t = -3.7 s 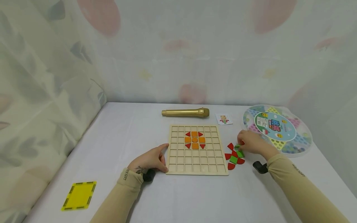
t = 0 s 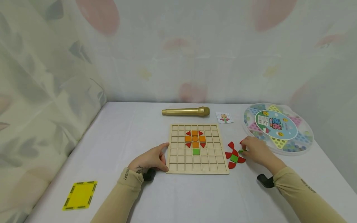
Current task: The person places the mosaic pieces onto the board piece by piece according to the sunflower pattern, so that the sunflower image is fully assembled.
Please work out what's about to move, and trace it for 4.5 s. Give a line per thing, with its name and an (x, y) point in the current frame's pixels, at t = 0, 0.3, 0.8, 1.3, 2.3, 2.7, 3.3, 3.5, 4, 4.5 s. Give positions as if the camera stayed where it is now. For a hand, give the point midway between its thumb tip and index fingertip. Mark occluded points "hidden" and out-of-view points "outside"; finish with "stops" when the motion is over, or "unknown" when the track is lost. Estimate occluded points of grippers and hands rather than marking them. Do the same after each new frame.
green square tile: (242, 152) (230, 140) (201, 157) (197, 158) stops
green square tile: (234, 159) (234, 159) (234, 159) (234, 159) (234, 159) (234, 159) (234, 157) (235, 157) (228, 148) (204, 160)
right hand: (239, 153) (228, 142) (197, 154) (193, 159) (220, 140) (233, 156) (233, 163) (234, 162) (227, 152) (200, 161)

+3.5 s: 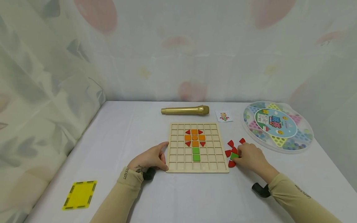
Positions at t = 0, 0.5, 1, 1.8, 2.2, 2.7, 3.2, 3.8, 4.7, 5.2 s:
green square tile: (234, 156) (228, 147) (203, 158) (197, 165) stops
red quarter-circle tile: (242, 141) (242, 141) (242, 141) (242, 141) (242, 141) hidden hidden hidden (218, 136) (204, 147)
right hand: (233, 160) (227, 151) (200, 160) (193, 167) (193, 167) (219, 135) (238, 141) (238, 144) (214, 136) (199, 148)

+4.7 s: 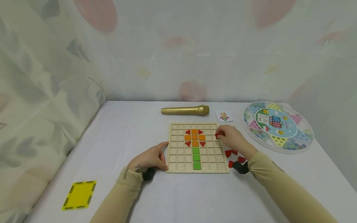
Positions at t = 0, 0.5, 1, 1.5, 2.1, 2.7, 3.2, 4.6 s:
red quarter-circle tile: (218, 136) (204, 147) (204, 151) stops
red quarter-circle tile: (231, 143) (231, 143) (231, 143) (231, 143) (231, 143) (231, 143) (231, 143) (210, 150)
right hand: (214, 136) (199, 148) (198, 152) (199, 152) (211, 135) (228, 143) (227, 145) (204, 151)

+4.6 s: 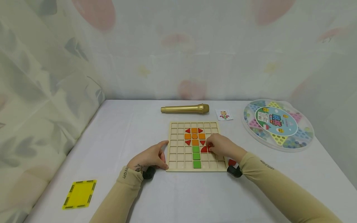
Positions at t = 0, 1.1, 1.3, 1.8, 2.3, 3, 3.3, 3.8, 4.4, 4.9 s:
red quarter-circle tile: (228, 152) (228, 152) (228, 152) (228, 151) (223, 147) (204, 156) stops
right hand: (204, 150) (222, 139) (224, 148) (226, 154) (221, 150) (200, 157) (198, 156) (200, 155) (203, 145) (231, 141)

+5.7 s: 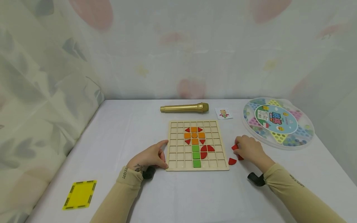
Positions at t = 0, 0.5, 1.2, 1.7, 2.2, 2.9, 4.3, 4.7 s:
red quarter-circle tile: (235, 148) (224, 138) (188, 148) stops
red quarter-circle tile: (240, 157) (240, 157) (240, 157) (240, 157) (240, 157) (240, 157) (240, 156) (214, 138)
right hand: (232, 151) (218, 140) (181, 148) (182, 149) (183, 150) (207, 128) (237, 159) (206, 140)

